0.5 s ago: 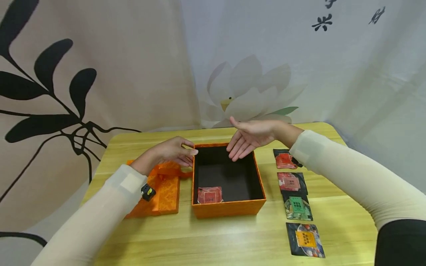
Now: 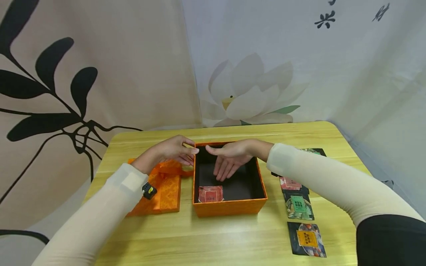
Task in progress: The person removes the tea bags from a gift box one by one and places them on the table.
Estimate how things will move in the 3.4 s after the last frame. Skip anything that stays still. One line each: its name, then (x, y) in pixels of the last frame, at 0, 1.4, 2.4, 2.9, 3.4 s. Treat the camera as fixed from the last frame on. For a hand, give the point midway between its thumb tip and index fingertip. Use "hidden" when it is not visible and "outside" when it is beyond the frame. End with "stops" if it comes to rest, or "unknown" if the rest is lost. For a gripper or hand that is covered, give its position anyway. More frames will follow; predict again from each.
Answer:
red and black tea bag: (211, 195) (211, 194) (223, 182) (263, 158) (309, 165)
right hand: (207, 161) (210, 186) (222, 169) (261, 147) (304, 154)

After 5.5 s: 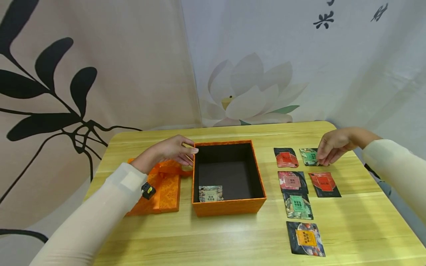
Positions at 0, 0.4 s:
right hand: (313, 159) (301, 151)

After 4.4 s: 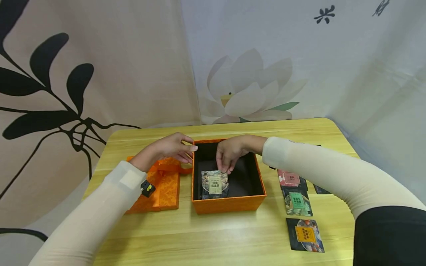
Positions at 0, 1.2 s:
pale yellow label tea bag: (215, 184) (277, 155)
right hand: (218, 172) (275, 144)

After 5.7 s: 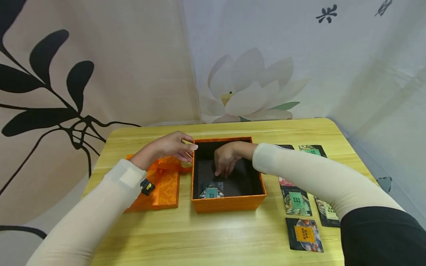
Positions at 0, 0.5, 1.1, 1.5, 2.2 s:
teal label tea bag: (212, 191) (210, 192) (210, 191) (214, 186) (236, 163)
right hand: (213, 175) (212, 181) (212, 182) (217, 174) (243, 153)

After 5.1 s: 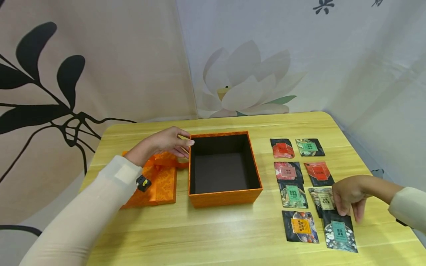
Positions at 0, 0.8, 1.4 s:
right hand: (338, 213) (306, 187) (289, 163)

